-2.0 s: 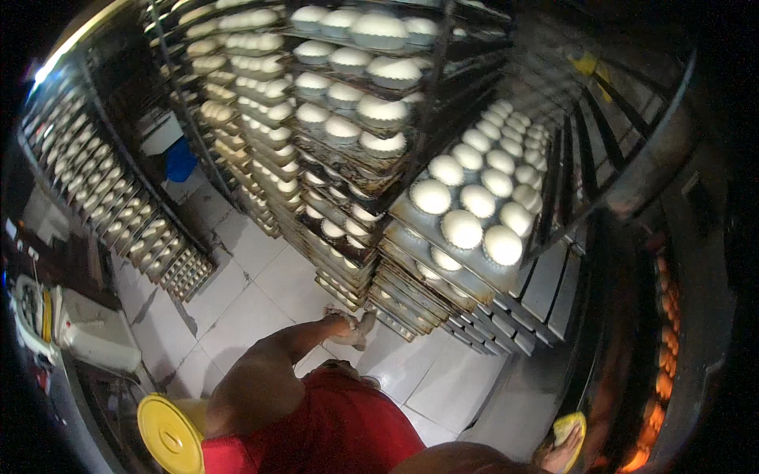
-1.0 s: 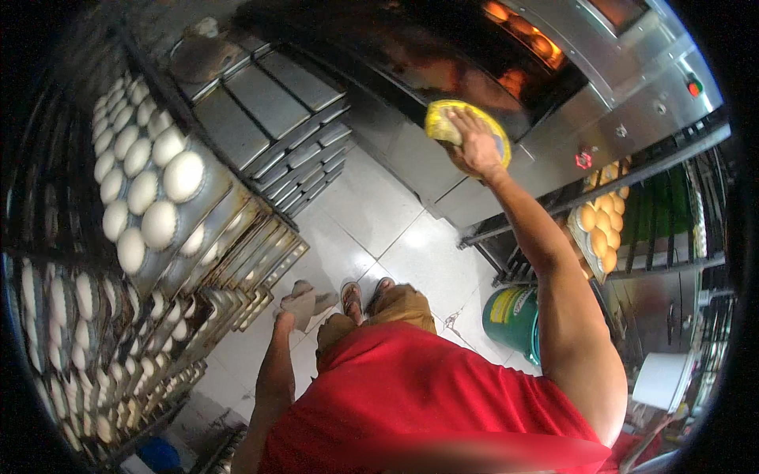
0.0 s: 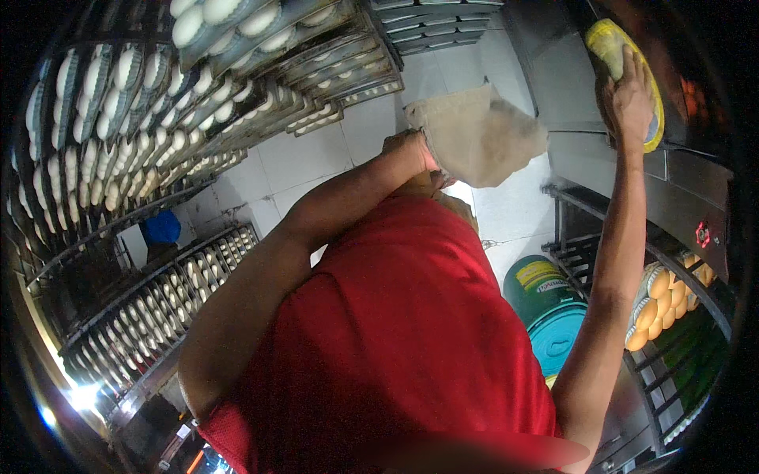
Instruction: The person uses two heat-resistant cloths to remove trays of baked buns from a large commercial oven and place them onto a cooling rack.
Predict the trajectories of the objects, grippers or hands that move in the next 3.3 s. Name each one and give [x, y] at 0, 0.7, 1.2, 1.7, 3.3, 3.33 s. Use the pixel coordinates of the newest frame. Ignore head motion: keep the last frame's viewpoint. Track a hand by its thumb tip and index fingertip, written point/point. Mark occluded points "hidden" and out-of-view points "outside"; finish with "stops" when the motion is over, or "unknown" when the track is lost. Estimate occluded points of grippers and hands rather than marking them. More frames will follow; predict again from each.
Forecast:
yellow pot holder: [625, 83] [633, 89] [616, 93] [619, 93] [621, 103] [619, 103]
gray cloth: [477, 139] [320, 160] [310, 149] [426, 89] [391, 62] [394, 65]
oven door: [664, 77] [626, 31] outside outside outside outside
left hand: [481, 100]/[503, 113] [338, 122]/[369, 124] [316, 120]/[343, 118] [433, 57]/[470, 76] [395, 53]/[423, 51] [399, 50]/[427, 53]
right hand: [613, 72]/[627, 46] [630, 78]/[636, 52] [600, 86]/[625, 64] [601, 91]/[624, 67] [605, 93]/[629, 76] [604, 94]/[628, 76]

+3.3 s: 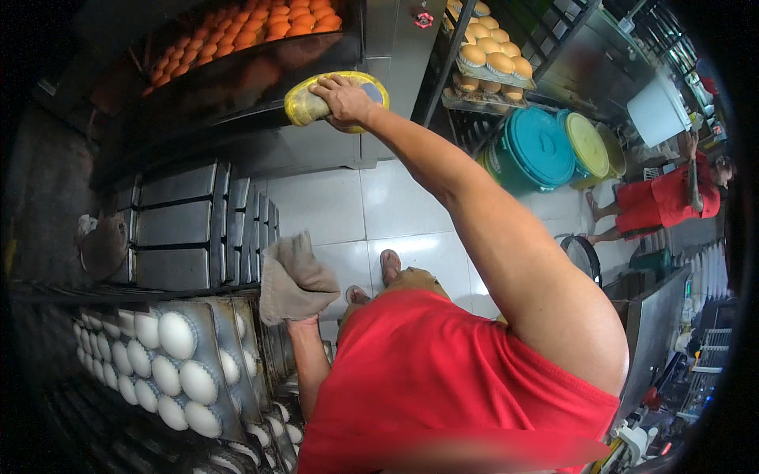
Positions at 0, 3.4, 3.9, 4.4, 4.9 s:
yellow pot holder: [334, 100] hidden [348, 32] [334, 50] [351, 90]
gray cloth: [295, 281] [235, 45] [246, 44] [223, 66] [205, 129]
metal tray of baked buns: hidden [288, 13] [286, 12] [282, 20] [271, 36]
left hand: [284, 274]/[289, 253] [240, 23]/[247, 18] [244, 18]/[252, 13] [219, 48]/[229, 42] [185, 113]/[196, 103]

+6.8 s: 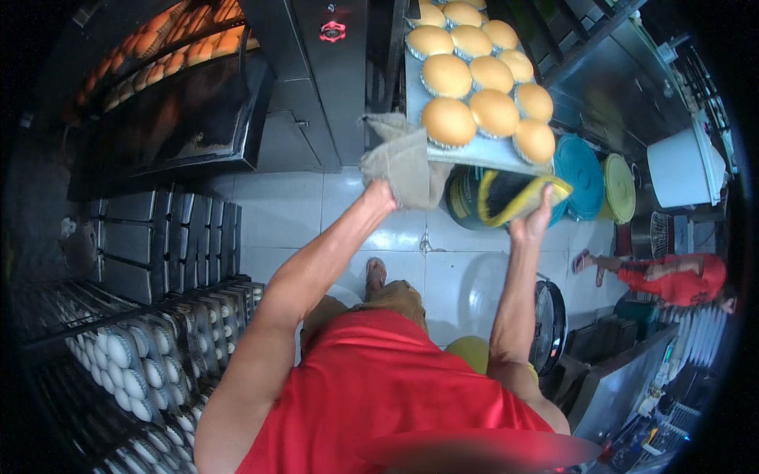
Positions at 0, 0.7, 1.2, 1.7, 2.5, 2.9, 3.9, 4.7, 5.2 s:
yellow pot holder: [519, 198] [397, 85] [204, 74] [178, 68] [216, 141] [324, 234] [555, 268] [540, 156] [457, 116]
gray cloth: [403, 164] [169, 178] [123, 89] [133, 86] [117, 249] [176, 334] [394, 250] [405, 114] [342, 174]
metal tray of baked buns: [477, 83] [471, 11] [471, 11] [471, 11] [471, 11] [471, 11] [471, 11] hidden hidden
metal tray of baked buns: hidden [127, 50] [133, 56] [141, 59] [111, 152] [137, 215] [489, 148] [471, 38] [451, 29]
left hand: [406, 142]/[418, 139] [196, 162]/[188, 142] [120, 77]/[123, 69] [130, 71]/[136, 63] [135, 218]/[111, 206] [184, 327]/[169, 305] [407, 254]/[415, 230] [409, 106]/[422, 102] [335, 151]/[347, 134]
right hand: [550, 185]/[536, 171] [423, 52]/[402, 55] [201, 48]/[202, 60] [176, 47]/[172, 54] [205, 125]/[207, 119] [314, 235]/[315, 209] [564, 255]/[561, 239] [559, 141]/[549, 137] [468, 128]/[472, 108]

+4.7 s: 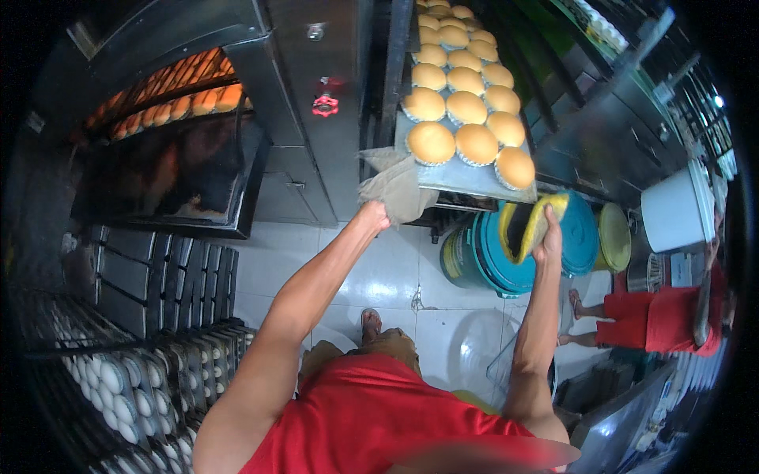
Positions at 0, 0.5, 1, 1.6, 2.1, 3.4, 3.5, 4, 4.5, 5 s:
yellow pot holder: [529, 225] [443, 197] [199, 198] [144, 124] [161, 132] [422, 407] [460, 409] [557, 350] [532, 235] [492, 152]
gray cloth: [397, 186] [329, 250] [110, 140] [123, 123] [112, 169] [209, 378] [237, 373] [356, 329] [403, 193] [331, 282]
metal tray of baked buns: [465, 107] [442, 107] [442, 107] [442, 107] [442, 107] [442, 107] [442, 107] [442, 107] hidden hidden
metal tray of baked buns: [88, 122] [88, 122] [88, 122] [92, 121] [98, 128] [201, 356] [247, 362] [463, 277] [489, 127] [449, 47]
left hand: [401, 178]/[414, 174] [324, 229]/[337, 211] [105, 140]/[110, 137] [124, 104]/[129, 101] [119, 160]/[120, 163] [216, 381]/[215, 363] [243, 379]/[244, 360] [373, 337]/[374, 301] [400, 182]/[414, 172] [358, 287]/[360, 250]
right hand: [549, 210]/[539, 205] [452, 212]/[459, 188] [197, 205]/[198, 176] [138, 106]/[142, 115] [154, 113]/[154, 116] [423, 406]/[435, 372] [463, 409]/[473, 377] [570, 340]/[569, 315] [561, 220]/[550, 205] [513, 118]/[496, 115]

